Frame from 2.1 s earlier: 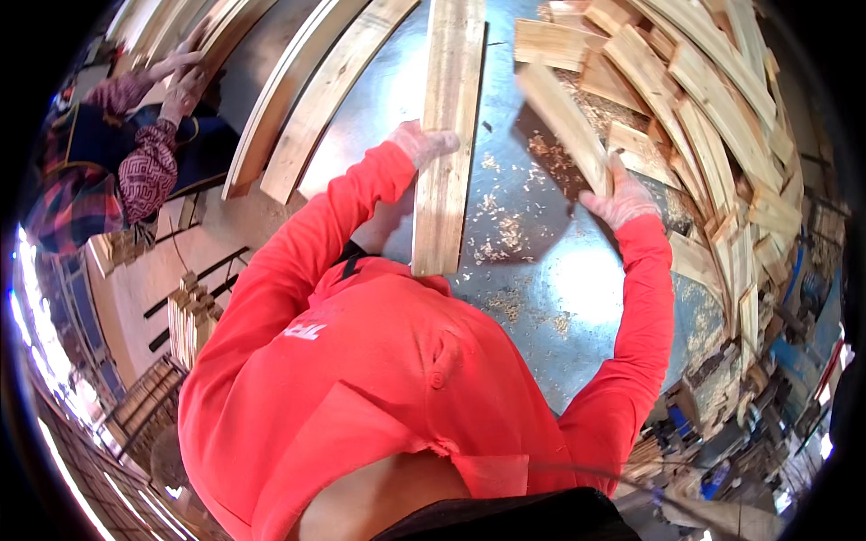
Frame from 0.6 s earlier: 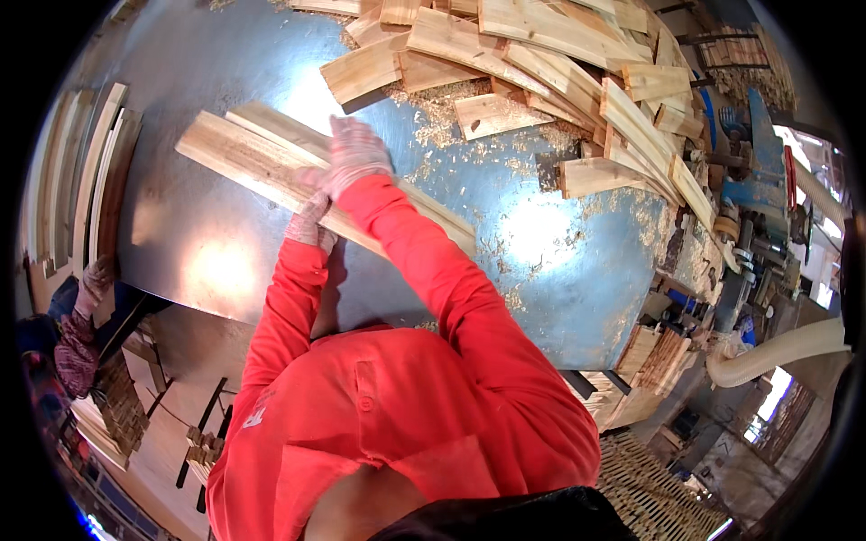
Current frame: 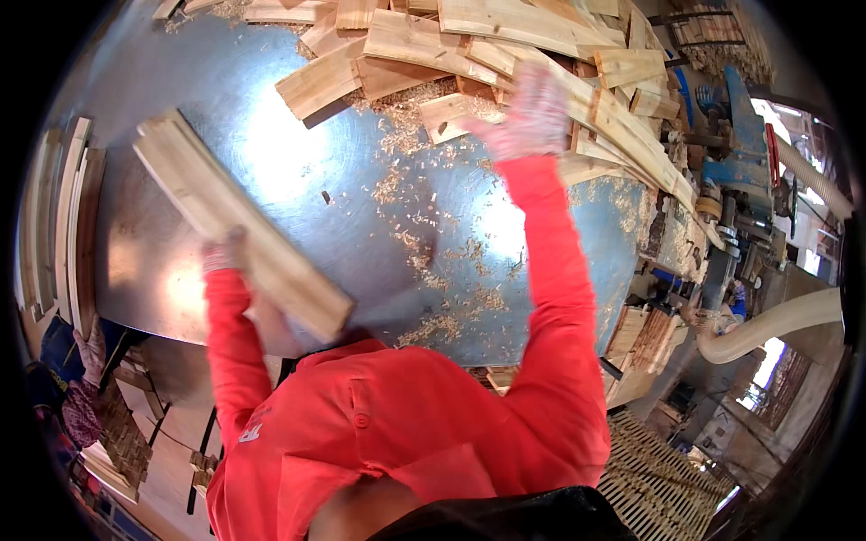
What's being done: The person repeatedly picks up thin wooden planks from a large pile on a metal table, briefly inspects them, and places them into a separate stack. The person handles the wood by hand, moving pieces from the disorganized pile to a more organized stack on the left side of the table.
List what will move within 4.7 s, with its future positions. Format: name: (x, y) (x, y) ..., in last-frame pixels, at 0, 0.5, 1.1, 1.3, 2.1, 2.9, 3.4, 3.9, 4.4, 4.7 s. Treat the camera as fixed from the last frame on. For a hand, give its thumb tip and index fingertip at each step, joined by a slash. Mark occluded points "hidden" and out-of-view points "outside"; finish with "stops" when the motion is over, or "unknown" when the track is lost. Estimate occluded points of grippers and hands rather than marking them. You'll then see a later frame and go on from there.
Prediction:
pale wooden plank: (249, 216) (134, 199) (185, 253) (185, 253) (185, 253) (185, 253) (185, 253) (178, 240) (178, 276) (173, 281)
pinkish wooden plank: (235, 230) (146, 198) (168, 257) (168, 257) (168, 257) (168, 257) (168, 257) (153, 267) (145, 317) (136, 328)
knotty wooden plank: hidden hidden (362, 188) (331, 221) (334, 234) (325, 242) (276, 246) (242, 227) (172, 285) (159, 279)
reddish wooden plank: hidden hidden (375, 165) (378, 202) (344, 219) (338, 232) (285, 239) (251, 220) (177, 279) (165, 274)
light wooden plank: hidden hidden hidden hidden (401, 180) (320, 222) (291, 234) (259, 214) (181, 275) (169, 270)
pair of wooden planks: hidden hidden hidden hidden hidden (530, 183) (295, 217) (273, 205) (185, 267) (176, 262)
left hand: (232, 229)/(223, 226) (165, 245)/(128, 238) (382, 222)/(381, 194) (338, 222)/(340, 213) (326, 242)/(338, 236) (321, 235)/(321, 230) (311, 210)/(242, 198) (214, 285)/(159, 277) (178, 274)/(171, 256) (166, 263)/(164, 253)
right hand: (465, 113)/(521, 63) (434, 75)/outside (381, 213)/(370, 186) (356, 203)/(360, 187) (387, 255)/(421, 205) (530, 267)/(482, 219) (315, 277)/(314, 254) (301, 318)/(318, 249) (212, 333)/(214, 253) (197, 315)/(208, 246)

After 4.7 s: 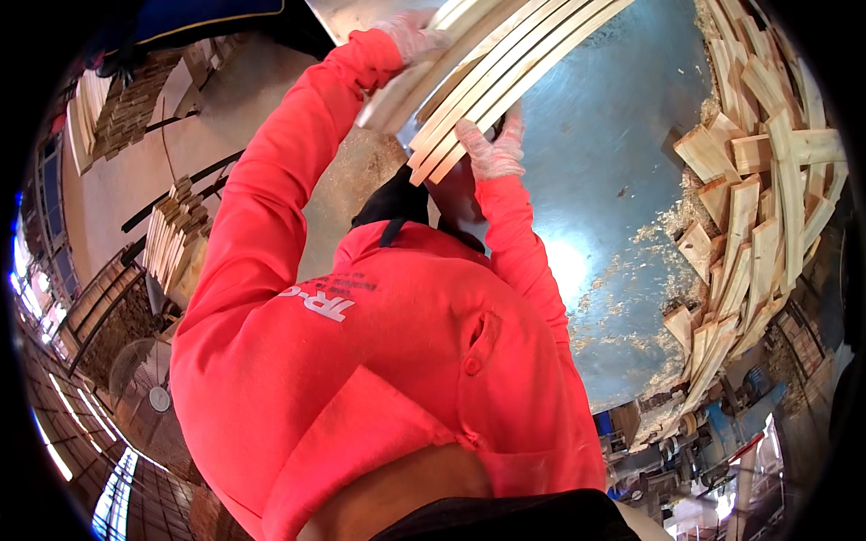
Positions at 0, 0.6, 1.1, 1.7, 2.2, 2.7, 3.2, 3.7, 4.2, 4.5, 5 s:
pale wooden plank: (436, 57) outside outside outside hidden hidden hidden hidden hidden hidden hidden
pinkish wooden plank: (422, 54) outside (809, 340) (809, 340) hidden hidden hidden hidden hidden hidden hidden
knotty wooden plank: (492, 61) outside outside outside hidden hidden hidden hidden hidden hidden hidden
reddish wooden plank: (501, 66) outside (578, 8) (578, 8) hidden hidden hidden hidden hidden hidden hidden
light wooden plank: (509, 70) outside (574, 15) (574, 15) hidden hidden hidden hidden hidden hidden hidden
pair of wooden planks: (521, 77) (530, 11) (567, 31) (567, 31) hidden hidden hidden hidden hidden hidden hidden
tan wooden plank: hidden hidden (737, 261) (675, 219) (585, 158) (527, 99) (550, 142) (511, 92) (504, 106) (493, 110) (478, 88)
brown wooden plank: hidden hidden hidden (736, 270) (640, 216) (650, 144) (658, 167) (580, 138) (508, 125) (497, 133) (475, 110)
pale wooden plank: hidden hidden hidden hidden hidden (743, 170) (558, 139) (517, 99) (501, 108) (492, 112) (475, 93)
cream wooden plank: hidden hidden hidden hidden hidden hidden hidden (629, 329) (598, 314) (621, 301) (591, 297)
whitish wooden plank: hidden hidden hidden hidden hidden hidden hidden (644, 302) (636, 308) (643, 310) (666, 313)
left hand: (451, 38)/(445, 26) (417, 43)/outside (569, 179)/(584, 134) (617, 211)/(613, 192) (557, 136)/(547, 126) (522, 55)/(505, 48) (583, 141)/(566, 79) (519, 67)/(502, 49) (527, 82)/(509, 56) (514, 107)/(492, 45) (492, 92)/(480, 38)
right hand: (456, 122)/(511, 87) (591, 176)/(615, 152) (726, 293)/(735, 290) (711, 285)/(751, 285) (647, 288)/(690, 261) (704, 175)/(756, 177) (611, 100)/(630, 83) (593, 86)/(602, 97) (589, 312)/(616, 294) (615, 301)/(642, 264) (573, 308)/(603, 269)

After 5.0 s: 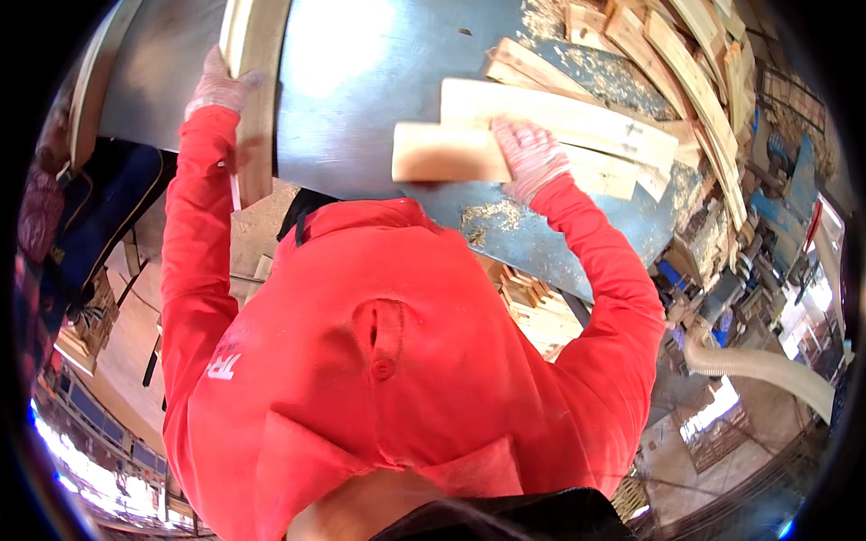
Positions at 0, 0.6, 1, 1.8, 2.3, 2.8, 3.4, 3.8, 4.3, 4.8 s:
tan wooden plank: (240, 81) (254, 71) (210, 22) (208, 42) (208, 42) (208, 42) (153, 25) outside hidden hidden
brown wooden plank: (260, 95) (266, 70) (225, 26) (219, 48) (219, 48) (219, 48) (172, 21) outside hidden hidden
pale wooden plank: (249, 84) (260, 71) (217, 25) (213, 45) (213, 45) (213, 45) (162, 23) outside hidden hidden
cream wooden plank: (507, 156) (277, 63) (237, 32) (231, 53) (231, 53) (231, 53) (184, 18) outside hidden hidden
whitish wooden plank: (562, 116) (562, 116) (554, 97) (412, 39) (373, 39) (424, 64) (206, 53) stops
pair of wooden planks: hidden hidden (552, 118) (552, 118) (507, 119) (438, 97) (223, 54) stops
tan wooden plank: hidden hidden hidden (502, 190) (502, 190) (498, 197) (275, 60) (243, 46) stops
left hand: (268, 69)/(234, 44) (300, 98)/(241, 66) (214, 105)/(174, 68) (321, 102)/(312, 80) (293, 105)/(302, 88) (316, 188)/(302, 156) (165, 112)/(147, 107) (159, 119)/(141, 101) outside (653, 68)/(675, 57)
right hand: (509, 181)/(502, 120) (292, 31)/(319, 11) (522, 106)/(562, 62) (511, 157)/(532, 96) (418, 135)/(396, 104) (489, 225)/(493, 169) (272, 31)/(295, 40) (386, 14)/outside outside (688, 110)/(672, 115)

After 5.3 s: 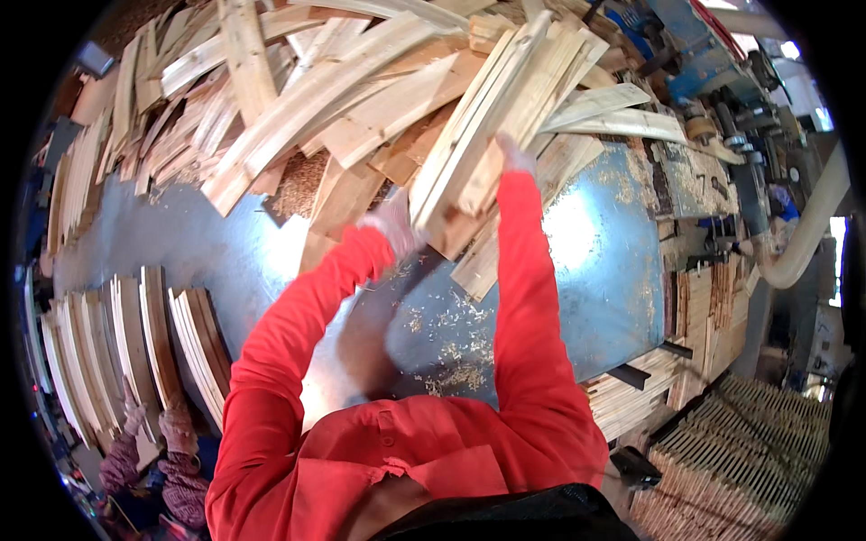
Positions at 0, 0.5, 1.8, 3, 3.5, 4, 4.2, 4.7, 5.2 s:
bunch of wooden planks: (474, 122) (299, 273) (238, 399) (238, 399) hidden hidden hidden hidden hidden
bunch of reddish wooden planks: (530, 122) (366, 204) (295, 308) (300, 313) (272, 307) (272, 307) (272, 307) (291, 349) (280, 340)
yellowish wooden plank: hidden hidden (251, 404) (223, 377) (169, 434) (179, 390) (187, 401) (175, 420) (175, 420)
yellowish wooden plank: hidden hidden hidden (287, 339) (257, 357) (209, 365) (209, 384) (192, 403) (192, 403)
long tan wooden plank: hidden hidden (262, 266) (320, 286) stops
left hand: (425, 237)/(406, 201) (338, 412)/(312, 381) (335, 429)/(312, 387) (279, 389)/(242, 373) (225, 406)/(186, 396) (226, 418)/(218, 406) (227, 421)/(220, 416) (263, 387)/(280, 381) (314, 385)/(284, 369)
right hand: (501, 132)/(507, 141) (370, 293)/(401, 263) (364, 311)/(348, 270) (304, 354)/(318, 317) (232, 363)/(246, 332) (212, 362)/(205, 351) (274, 371)/(256, 327) (298, 340)/(294, 310) (297, 346)/(302, 298)

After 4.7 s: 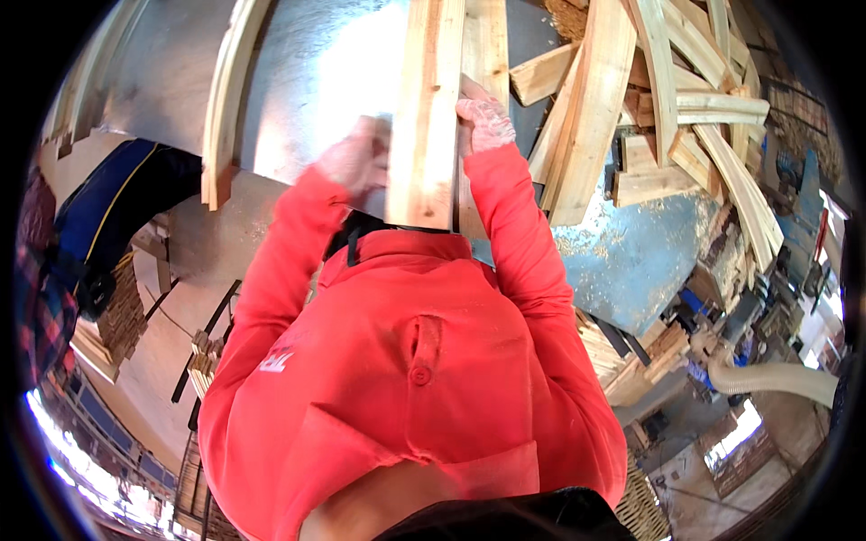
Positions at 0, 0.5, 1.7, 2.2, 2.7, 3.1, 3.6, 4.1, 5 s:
bunch of reddish wooden planks: (428, 108) (418, 93) (400, 73) (384, 98) (396, 86) (415, 60) (397, 37) (364, 71) (379, 30)
long tan wooden plank: (593, 108) (593, 108) (601, 83) (501, 72) (420, 91) (434, 62) (417, 40) (377, 72) (393, 32)
light wooden plank: hidden hidden (553, 127) (553, 127) (581, 80) (469, 63) (418, 45) (392, 70) (395, 40)
pale wooden plank: hidden hidden hidden hidden hidden (593, 66) (578, 62) (403, 67) (406, 41)
long pale wooden plank: hidden hidden hidden hidden hidden (654, 35) (654, 35) (654, 35) (440, 23)
left hand: (377, 124)/(394, 132) (419, 161)/(384, 125) (392, 155)/(355, 116) (377, 152)/(343, 117) (403, 151)/(348, 110) (411, 161)/(351, 114) (383, 139)/(336, 88) (396, 137)/(327, 94) (367, 148)/(308, 104)
right hand: (460, 106)/(470, 78) (473, 110)/(524, 78) (554, 125)/(611, 107) (468, 123)/(520, 80) (550, 99)/(607, 90) (408, 127)/(454, 89) (582, 83)/(595, 41) (420, 26)/outside (423, 34)/(414, 49)

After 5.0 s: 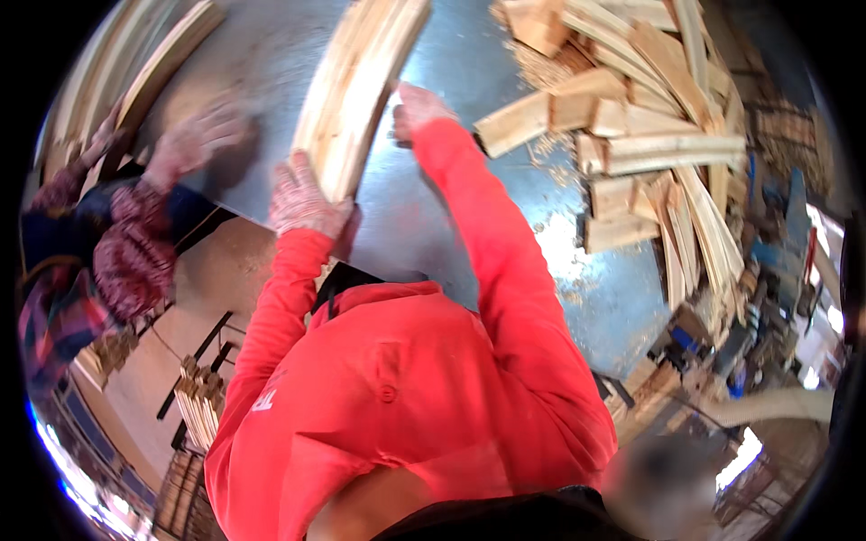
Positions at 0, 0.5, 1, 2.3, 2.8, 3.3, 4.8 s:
bunch of reddish wooden planks: (345, 95) (309, 126) (243, 128) (494, 25) hidden hidden hidden
long tan wooden plank: (356, 97) (318, 127) (258, 125) (493, 39) hidden hidden hidden
light wooden plank: (365, 100) (335, 123) (281, 119) (494, 48) hidden hidden hidden
pale wooden plank: (374, 101) (339, 124) (289, 118) (495, 54) hidden hidden hidden
long pale wooden plank: (383, 95) (326, 130) (276, 119) (495, 61) hidden hidden hidden
knotty pale wooden plank: hidden hidden hidden (614, 197) (698, 205) (610, 158) (380, 123)
bunch of pale wooden planks: hidden hidden hidden (685, 239) (670, 234) (632, 194) (491, 122)
left hand: (344, 199)/(293, 154) (301, 187)/(328, 152) (249, 188)/(257, 190) (605, 219)/(600, 203) (701, 206)/(697, 184) (592, 185)/(580, 191) (375, 129)/(371, 121)
right hand: (400, 89)/(392, 103) (383, 150)/(372, 139) (286, 170)/(316, 124) (634, 243)/(629, 240) (665, 244)/(662, 236) (620, 217)/(618, 194) (580, 151)/(634, 117)

